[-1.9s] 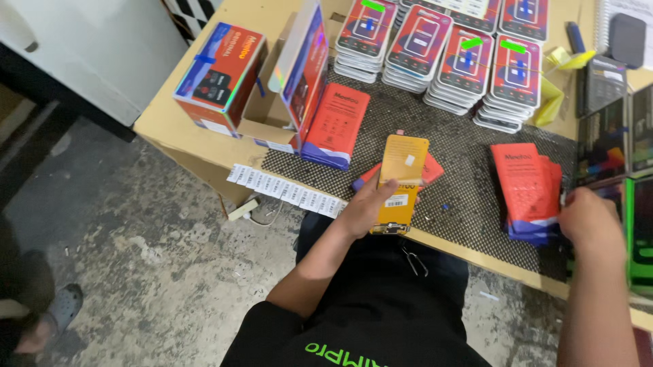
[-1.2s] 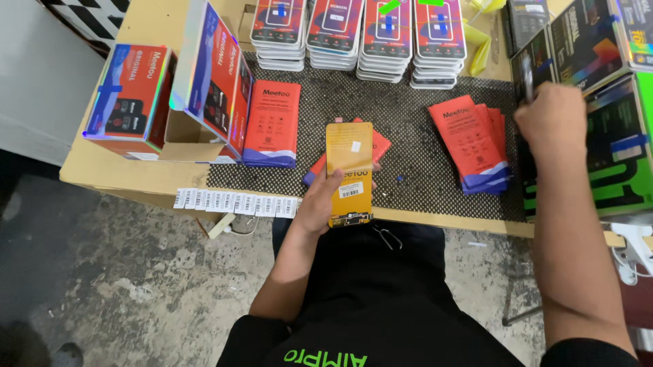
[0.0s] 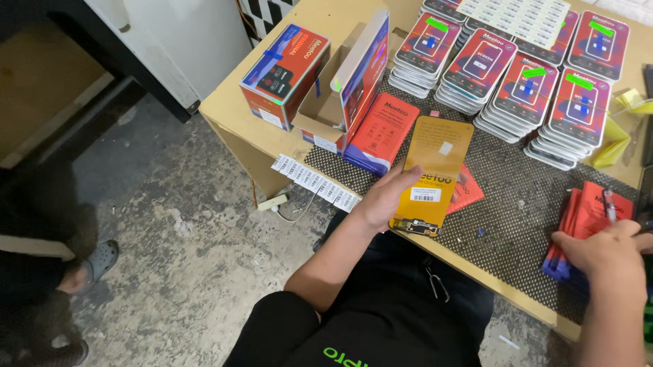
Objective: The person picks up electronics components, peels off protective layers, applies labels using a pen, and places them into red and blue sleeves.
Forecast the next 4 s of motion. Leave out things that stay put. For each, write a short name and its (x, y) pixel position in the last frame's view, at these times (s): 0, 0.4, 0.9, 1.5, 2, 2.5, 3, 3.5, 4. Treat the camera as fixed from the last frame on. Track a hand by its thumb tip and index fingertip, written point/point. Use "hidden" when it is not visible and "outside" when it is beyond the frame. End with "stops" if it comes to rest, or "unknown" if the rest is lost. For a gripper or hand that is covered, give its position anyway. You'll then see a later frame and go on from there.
phone screen with yellow back: (432, 175) (449, 168) (486, 161) (499, 176) (504, 182) (507, 186) (508, 185) (465, 171) (444, 162)
black and clear pen: (610, 209) (632, 210) outside (649, 283) outside outside (652, 295) outside (643, 201)
left hand: (420, 176)/(435, 163) (437, 164)/(475, 162) (470, 164)/(514, 154) (482, 179)/(505, 158) (488, 190)/(512, 168) (494, 194)/(522, 175) (493, 193)/(517, 173) (461, 176)/(493, 177) (436, 176)/(466, 157)
right hand: (553, 238)/(632, 233) (553, 227)/(629, 241) outside/(642, 280) (509, 235)/(521, 238) (506, 235)/(521, 243) (507, 239)/(527, 253) (509, 239)/(526, 249) (605, 243)/(598, 284) (602, 257)/(628, 278)

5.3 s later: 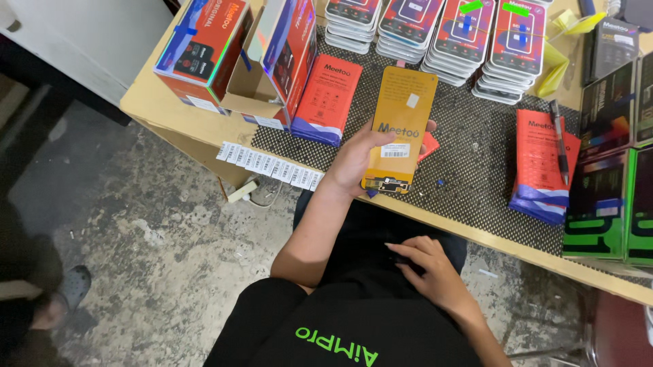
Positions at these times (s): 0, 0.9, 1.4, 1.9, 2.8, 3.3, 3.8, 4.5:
phone screen with yellow back: (400, 131) (487, 161) (512, 179) (538, 166) (568, 196) hidden hidden hidden
red and blue sleeve: (426, 146) (426, 146) (387, 151) (425, 171) (497, 183) (506, 165) (520, 152) (546, 159)
black and clear pen: (559, 141) (559, 141) (559, 141) (559, 141) (559, 141) (559, 141) (567, 138) (571, 132)
left hand: (399, 139)/(423, 117) (471, 201)/(491, 148) (421, 182)/(413, 143) (430, 212)/(457, 147) (492, 222)/(532, 164) (514, 202)/(514, 120) (496, 163)/(495, 130) (440, 259)/(436, 264)
right hand: (399, 269)/(389, 252) (472, 211)/(476, 178) (505, 200)/(520, 186) (535, 190)/(549, 183) (566, 214)/(565, 196) (478, 232)/(520, 178) (548, 189)/(544, 168) (551, 180)/(550, 171)

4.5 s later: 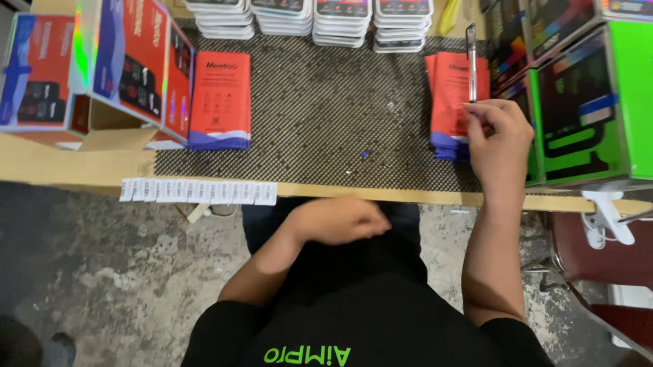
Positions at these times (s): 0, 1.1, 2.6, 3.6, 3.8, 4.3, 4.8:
black and clear pen: (471, 71) (458, 74) hidden hidden hidden hidden hidden
red and blue sleeve: (221, 100) (221, 100) (221, 100) (234, 109) (289, 127) (377, 189) (386, 193)
left hand: (384, 233)/(384, 237) (356, 247)/(375, 232) (289, 150)/(272, 114) (265, 134)/(239, 123) (309, 165)/(292, 120) (367, 222)/(386, 184) (360, 215)/(399, 194)
right hand: (470, 123)/(466, 114) (464, 129)/(457, 124) (430, 136)/(461, 90) (405, 154)/(405, 135) (389, 149)/(382, 141) (437, 165)/(434, 175) (420, 202)/(409, 187)

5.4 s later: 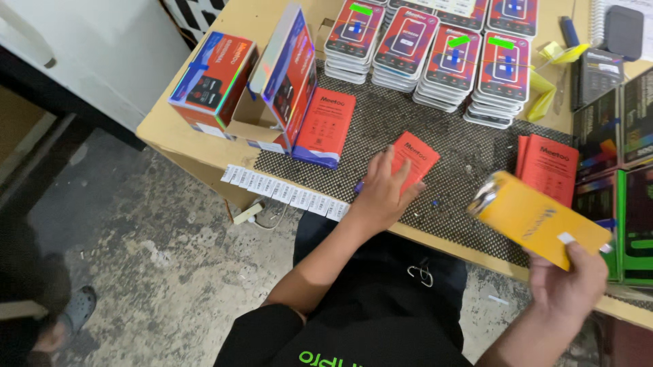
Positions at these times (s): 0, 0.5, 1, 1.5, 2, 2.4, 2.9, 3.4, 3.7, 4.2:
phone screen with yellow back: (539, 221) (444, 142) (404, 152) (404, 145) (399, 146) (404, 159) (423, 165) (433, 171) (439, 178) (474, 227)
left hand: (423, 193)/(408, 168) (426, 193)/(433, 167) (420, 214)/(409, 183) (419, 205)/(405, 167) (408, 202)/(392, 164) (409, 203)/(407, 180) (416, 203)/(423, 186) (425, 214)/(432, 193) (432, 223)/(439, 202) (452, 273)/(466, 252)
right hand: (573, 251)/(571, 222) (512, 183)/(483, 165) (471, 200)/(472, 179) (458, 204)/(462, 173) (414, 215)/(451, 169) (453, 208)/(450, 191) (435, 224)/(461, 183) (480, 233)/(476, 205) (503, 235)/(485, 229) (518, 208)/(497, 215)

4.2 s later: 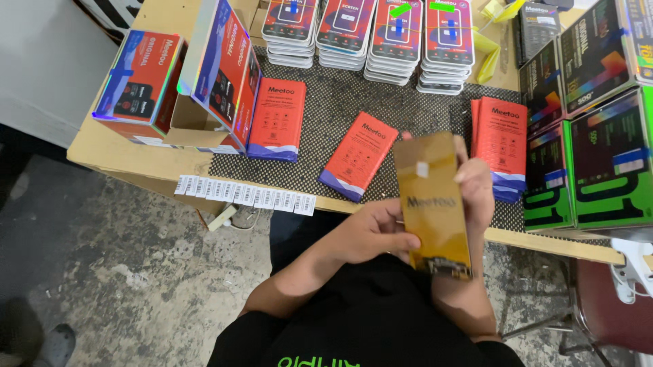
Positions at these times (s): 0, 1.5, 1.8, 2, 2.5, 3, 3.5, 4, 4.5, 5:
phone screen with yellow back: (433, 204) (411, 160) (404, 180) (396, 199) (364, 216) (406, 170) (422, 159) (410, 143) (424, 149) (405, 129)
clear printed protective film: hidden hidden hidden hidden hidden hidden hidden (412, 143) (424, 149) (394, 143)
left hand: (420, 251)/(431, 228) (413, 229)/(415, 202) (402, 262)/(405, 259) (399, 260)/(402, 255) (343, 162)/(353, 157) (391, 206)/(393, 194) (386, 200)/(390, 200) (376, 184)/(374, 170) (388, 197)/(390, 182) (388, 185)/(387, 173)
right hand: (468, 180)/(450, 190) (415, 162)/(421, 128) (412, 181)/(423, 130) (401, 193)/(408, 136) (373, 212)/(376, 155) (419, 170)/(436, 126) (469, 159)/(469, 124) (477, 138)/(482, 135) (488, 136)/(490, 138) (397, 166)/(400, 170)

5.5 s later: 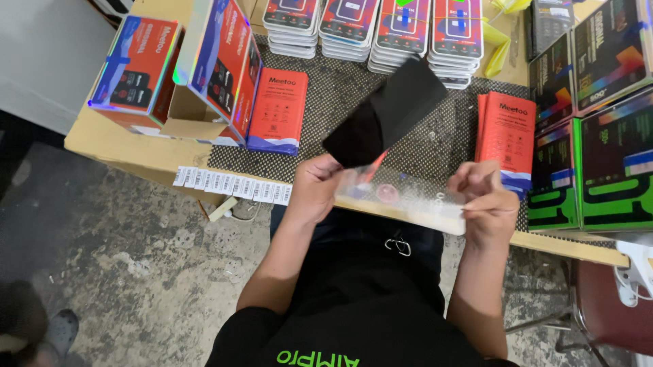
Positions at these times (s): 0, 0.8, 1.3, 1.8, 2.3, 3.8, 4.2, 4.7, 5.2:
phone screen with yellow back: (386, 113) (400, 171) (399, 177) (406, 179) (405, 188) (411, 172) (411, 185) (420, 142) (415, 131)
clear printed protective film: (402, 199) (395, 223) (393, 213) (406, 181) (405, 188) (416, 151) (415, 183) (420, 142) (415, 131)
left hand: (358, 176)/(356, 160) (349, 202)/(355, 168) (345, 192)/(350, 164) (347, 191)/(358, 170) (349, 195)/(362, 170) (357, 168)/(361, 177) (354, 171)/(364, 179) (379, 178)/(382, 165) (385, 188)/(377, 165)
right hand: (465, 223)/(469, 215) (457, 237)/(460, 230) (457, 226)/(463, 222) (462, 206)/(463, 203) (463, 225)/(472, 213) (498, 132)/(497, 138) (481, 220)/(480, 216) (385, 211)/(377, 173) (436, 176)/(430, 161)

